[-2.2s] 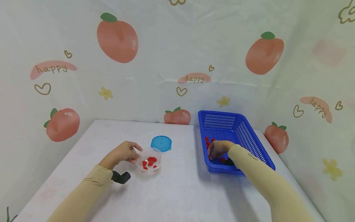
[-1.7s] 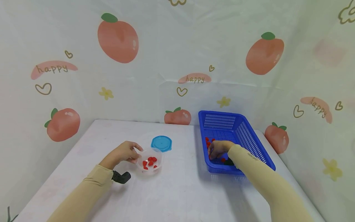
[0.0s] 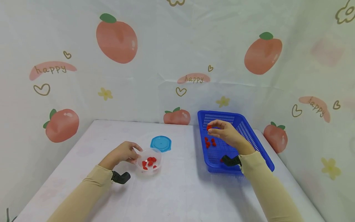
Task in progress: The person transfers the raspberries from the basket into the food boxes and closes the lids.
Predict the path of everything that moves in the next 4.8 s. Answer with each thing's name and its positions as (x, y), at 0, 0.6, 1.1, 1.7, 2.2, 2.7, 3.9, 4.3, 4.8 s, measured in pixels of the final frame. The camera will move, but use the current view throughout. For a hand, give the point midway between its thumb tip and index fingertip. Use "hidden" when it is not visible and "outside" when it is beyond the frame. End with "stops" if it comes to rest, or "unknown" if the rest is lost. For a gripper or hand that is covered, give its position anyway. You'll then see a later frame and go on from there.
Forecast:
red raspberry: (209, 128) (195, 134) (178, 143) (159, 158) (158, 157) (158, 157) hidden hidden hidden
right hand: (207, 130) (193, 136) (175, 144) (157, 158) (154, 159) (154, 160) (154, 159) (159, 159) (179, 151)

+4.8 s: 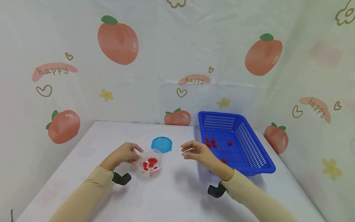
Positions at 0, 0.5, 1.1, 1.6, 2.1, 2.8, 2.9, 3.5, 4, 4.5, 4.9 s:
red raspberry: (224, 161) (224, 161) (224, 161) (224, 161) (224, 161) (221, 159) (222, 156) (221, 140) (216, 132) (207, 129) (198, 132)
right hand: (180, 152) (208, 131) (219, 132) (218, 145) (221, 161) (222, 162) (222, 160) (220, 142) (215, 134) (206, 131) (196, 133)

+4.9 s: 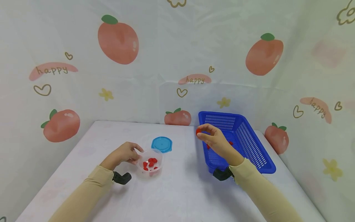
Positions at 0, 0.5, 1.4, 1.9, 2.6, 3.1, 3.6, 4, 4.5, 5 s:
red raspberry: (199, 132) (186, 141) (164, 156) (162, 156) (161, 157) (160, 158) hidden hidden hidden hidden
right hand: (197, 133) (183, 141) (160, 158) (159, 158) (158, 159) (158, 159) (159, 159) (159, 158) (172, 145) (207, 117)

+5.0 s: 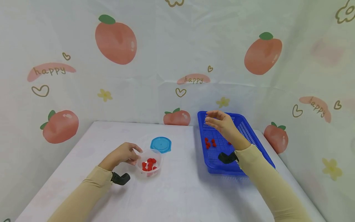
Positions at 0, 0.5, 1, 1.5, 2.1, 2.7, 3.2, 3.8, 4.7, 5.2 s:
red raspberry: (214, 145) (214, 145) (214, 145) (214, 145) (214, 144) (214, 137) (215, 126) (208, 123) (180, 140) (166, 154)
right hand: (206, 117) (213, 125) (216, 137) (214, 143) (213, 147) (213, 138) (214, 127) (206, 124) (178, 141) (164, 155)

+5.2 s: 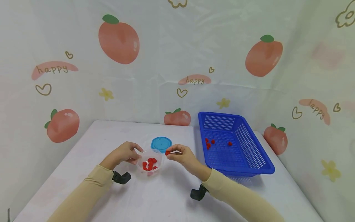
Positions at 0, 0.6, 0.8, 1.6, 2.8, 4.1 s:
red raspberry: (168, 154) (161, 159) (160, 159) hidden hidden hidden
right hand: (165, 155) (158, 160) (157, 161) (157, 160) (186, 140) (210, 132)

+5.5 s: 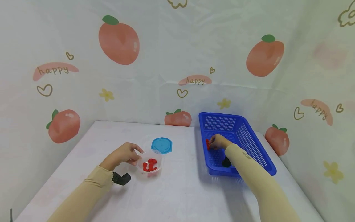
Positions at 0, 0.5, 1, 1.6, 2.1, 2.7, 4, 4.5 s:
red raspberry: (209, 146) (210, 144) (212, 135) (211, 126) (197, 130) (177, 144) (161, 157) (160, 157)
right hand: (209, 147) (210, 147) (210, 137) (210, 127) (196, 131) (175, 146) (158, 159) (158, 159)

